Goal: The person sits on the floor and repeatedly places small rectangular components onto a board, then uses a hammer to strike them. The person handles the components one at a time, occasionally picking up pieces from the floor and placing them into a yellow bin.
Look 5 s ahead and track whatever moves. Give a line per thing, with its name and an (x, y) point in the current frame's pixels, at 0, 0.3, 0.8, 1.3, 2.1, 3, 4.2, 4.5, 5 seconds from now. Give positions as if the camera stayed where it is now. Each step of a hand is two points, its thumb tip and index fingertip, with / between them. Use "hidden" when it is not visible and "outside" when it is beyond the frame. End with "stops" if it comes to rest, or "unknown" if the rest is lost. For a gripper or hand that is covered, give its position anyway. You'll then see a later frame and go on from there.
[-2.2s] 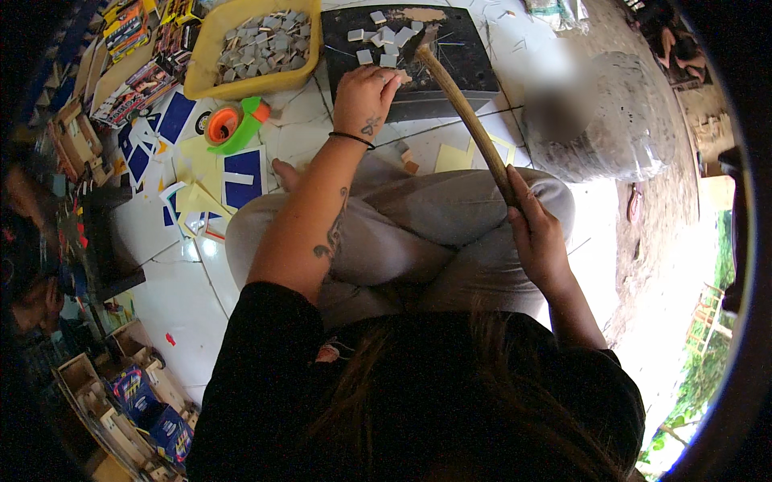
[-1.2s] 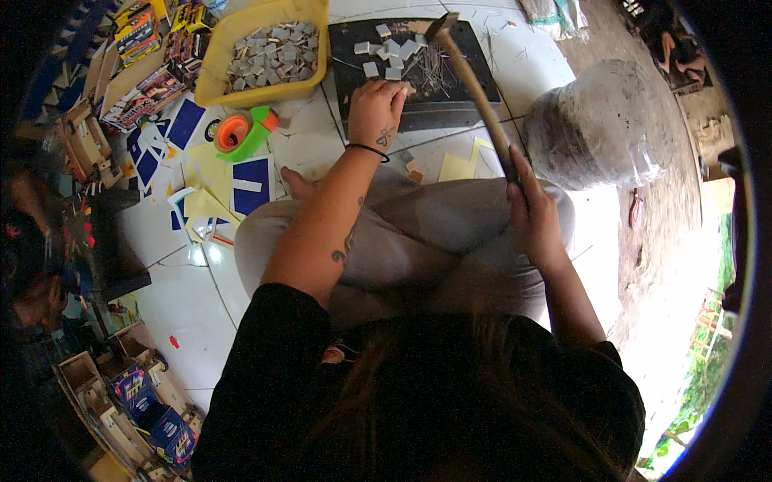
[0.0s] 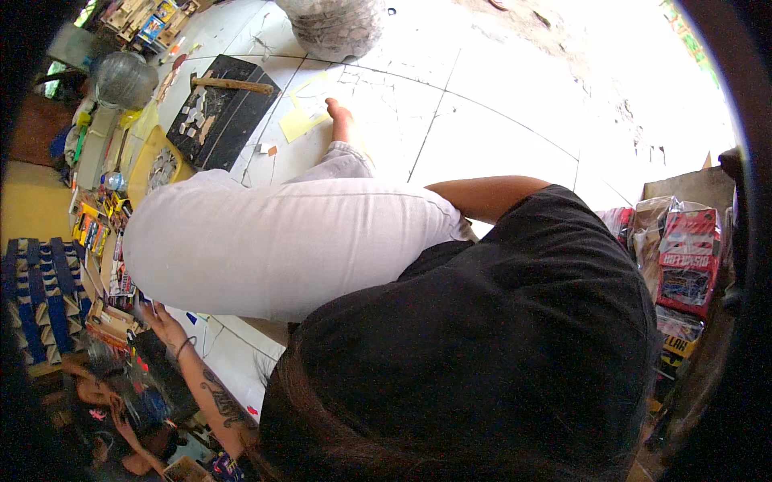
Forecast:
small grey square tile: hidden hidden hidden hidden hidden hidden (200, 134) (208, 121) (214, 121)
left hand: (155, 302)/(141, 300) (147, 307)/(128, 304) (153, 308)/(135, 303) (161, 309)/(140, 305) (175, 312)/(157, 307) (209, 275)/(180, 269) (202, 139)/(194, 136) (211, 125)/(204, 121) (215, 125)/(212, 124)
right hand: (375, 212)/(366, 193) (377, 215)/(363, 197) (378, 211)/(356, 198) (419, 185)/(396, 170) (400, 210)/(379, 199) (420, 156)/(421, 164) (228, 93)/(234, 88) (216, 85)/(216, 86) (205, 112)/(207, 109)

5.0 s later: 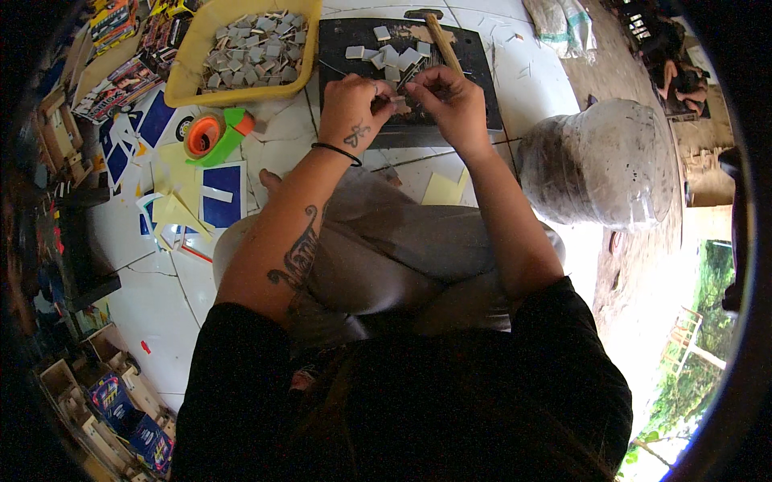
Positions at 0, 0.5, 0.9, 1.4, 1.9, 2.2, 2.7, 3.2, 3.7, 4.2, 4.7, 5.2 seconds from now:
wooden-handled hammer: (451, 60) (451, 60) (451, 60) (451, 60) (492, 95) (473, 133) (485, 137) (476, 100) (473, 69) (473, 69) (473, 69) (471, 91)
small grey square tile: (397, 100) (397, 99) (398, 99) (398, 98) (400, 101) (400, 102) (399, 102) (395, 99) (413, 141) (416, 135) (414, 135) (396, 137)
thin metal pin: (408, 82) (403, 80) (401, 86) (400, 87) hidden hidden hidden (398, 89) (425, 112) (434, 104) (440, 98) hidden
left hand: (392, 106)/(391, 98) (397, 107)/(392, 96) (396, 106)/(393, 96) (402, 97)/(396, 90) (401, 94)/(396, 94) (401, 96)/(396, 96) (401, 95)/(394, 96) (396, 81)/(396, 84) (421, 113)/(433, 128) (429, 113)/(430, 133) (428, 109)/(436, 128) (384, 121)/(388, 138)
right hand: (411, 88)/(416, 86) (406, 90)/(413, 87) (406, 89)/(410, 87) (425, 99)/(442, 77) (510, 176)/(512, 150) (513, 241)/(520, 200) (525, 242)/(533, 201) (485, 163)/(496, 133) (439, 91)/(437, 91) (448, 93)/(441, 103) (453, 83)/(445, 92) (466, 122)/(489, 103)

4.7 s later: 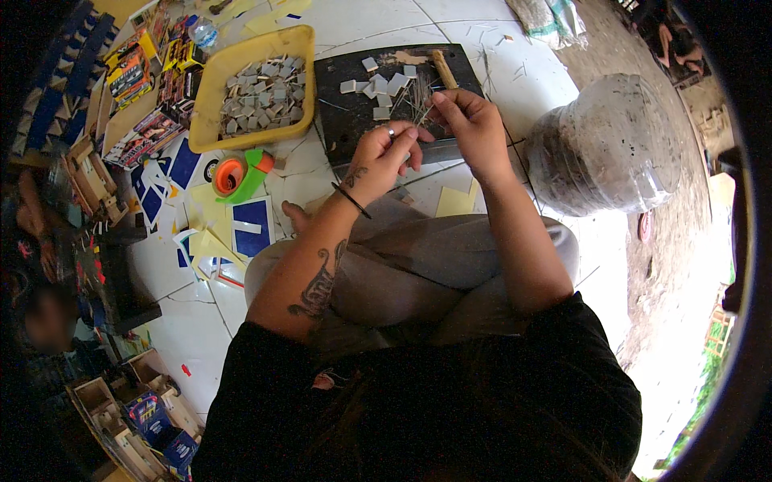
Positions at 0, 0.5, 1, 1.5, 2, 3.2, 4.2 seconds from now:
wooden-handled hammer: (449, 81) (461, 102) (416, 165) (415, 165) (423, 166) (471, 115) (471, 115)
small grey square tile: (408, 154) (397, 158) (389, 161) (389, 162) (388, 159) hidden (379, 132)
left hand: (415, 128)/(428, 144) (386, 145)/(393, 160) (381, 144)/(390, 155) (381, 146)/(389, 157) (379, 144)/(388, 155) (395, 174)/(394, 172) (381, 132)/(376, 125)
right hand: (434, 99)/(430, 109) (463, 133)/(481, 110) (454, 227)/(449, 186) (457, 226)/(450, 186) (461, 231)/(457, 191) (413, 144)/(412, 145) (438, 128)/(439, 126)

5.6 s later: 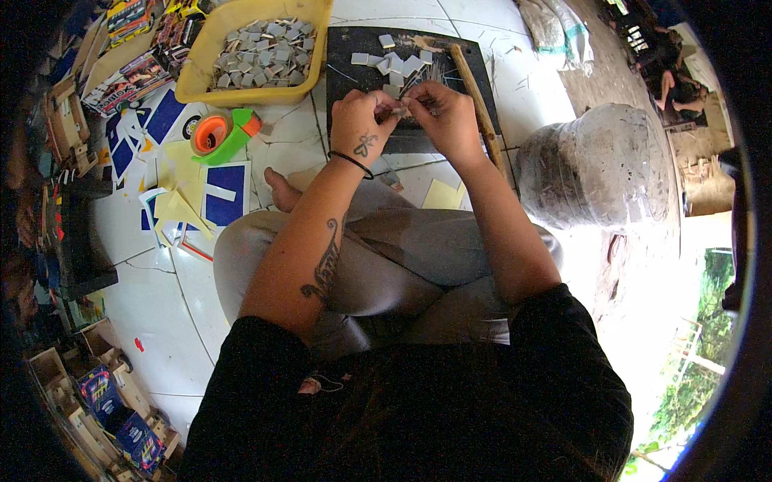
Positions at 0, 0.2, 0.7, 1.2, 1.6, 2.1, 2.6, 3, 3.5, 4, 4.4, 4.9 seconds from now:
wooden-handled hammer: (479, 106) (479, 106) (475, 96) (491, 129) (475, 153) (479, 152) (487, 152) (479, 138) (485, 142) (473, 154) (492, 139) (466, 159)
small grey square tile: (398, 110) (398, 111) (401, 110) (402, 113) (401, 110) (402, 110) (404, 111) (403, 109) (403, 109) (401, 110) (386, 105) (369, 114)
left hand: (400, 115)/(393, 109) (398, 114)/(391, 108) (405, 106)/(399, 106) (406, 106)/(399, 108) (404, 104)/(396, 107) (405, 104)/(396, 104) (407, 106)/(398, 107) (404, 104)/(396, 109) (404, 106)/(395, 109) (404, 106)/(395, 110) (388, 109)/(388, 100) (351, 128)/(354, 116)
right hand: (408, 101)/(412, 98) (407, 102)/(411, 98) (461, 131)/(480, 98) (517, 215)/(522, 178) (513, 245)/(522, 200) (515, 242)/(523, 199) (518, 244)/(525, 204) (518, 242)/(519, 196) (519, 240)/(527, 192) (514, 239)/(520, 193) (513, 235)/(524, 190) (486, 243)/(494, 202)

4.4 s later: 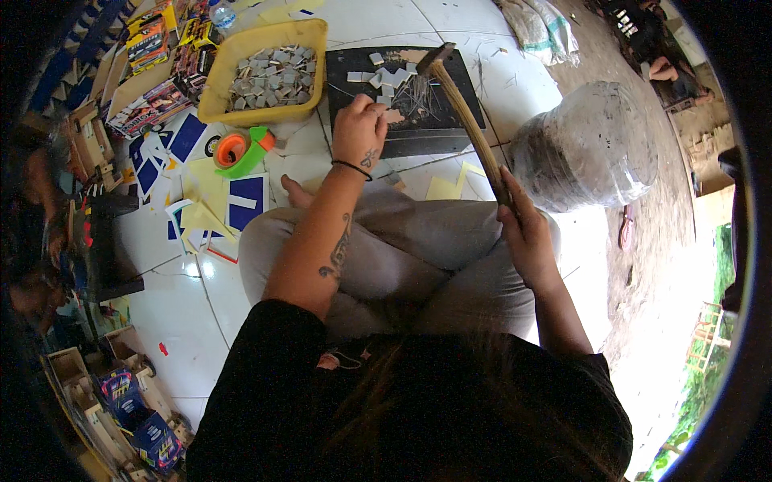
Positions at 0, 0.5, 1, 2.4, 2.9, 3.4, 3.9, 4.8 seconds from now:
wooden-handled hammer: (472, 129) (459, 160) (422, 162) (425, 152) (429, 146) (431, 147) (401, 143) (470, 111)
small grey square tile: (381, 113) (368, 123) (355, 132) (354, 123) (355, 118) (373, 114) (371, 111) hidden
thin metal pin: hidden hidden hidden (367, 119) (368, 106) (378, 96) hidden hidden
left hand: (383, 117)/(383, 109) (353, 136)/(355, 125) (355, 138)/(356, 127) (353, 126)/(356, 116) (356, 118)/(356, 106) (378, 106)/(371, 110) (376, 102)/(366, 110) (362, 95)/(354, 105)
right hand: (502, 211)/(506, 170) (480, 223)/(482, 185) (457, 221)/(455, 180) (469, 218)/(467, 179) (472, 212)/(470, 174) (478, 214)/(478, 176) (473, 221)/(468, 173) (489, 168)/(491, 129)

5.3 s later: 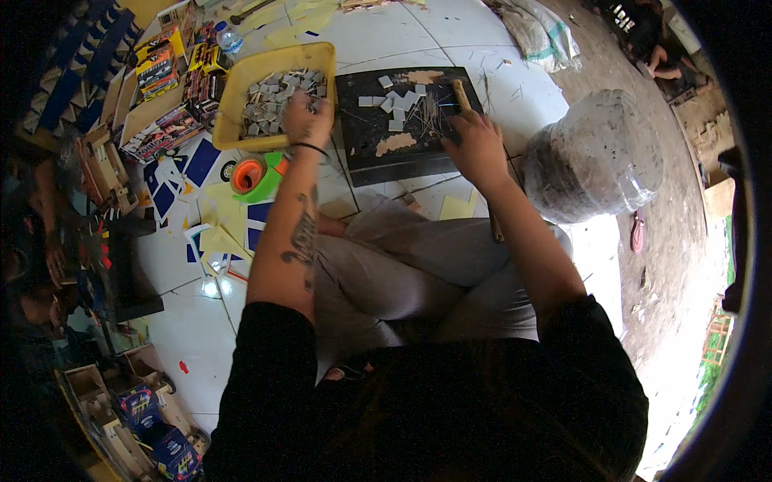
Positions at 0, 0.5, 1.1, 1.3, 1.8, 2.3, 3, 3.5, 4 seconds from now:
wooden-handled hammer: (475, 139) (468, 149) (468, 149) (468, 149) (468, 149) (468, 149) (468, 149) (475, 148) (449, 165)
thin metal pin: hidden hidden hidden hidden (414, 107) (406, 125) (398, 128) (402, 127) hidden
left hand: (326, 100)/(317, 101) (387, 137)/(387, 123) (400, 142)/(398, 134) (398, 142)/(396, 131) (400, 145)/(397, 135) (401, 145)/(395, 136) (402, 143)/(396, 135) (404, 132)/(399, 133) (404, 130)/(400, 129)
right hand: (449, 142)/(454, 119) (435, 119)/(442, 120) (442, 114)/(447, 116) (440, 111)/(443, 108) (423, 115)/(419, 104) (409, 122)/(409, 119) (404, 128)/(403, 123) (478, 174)/(493, 142) (497, 235)/(497, 201)

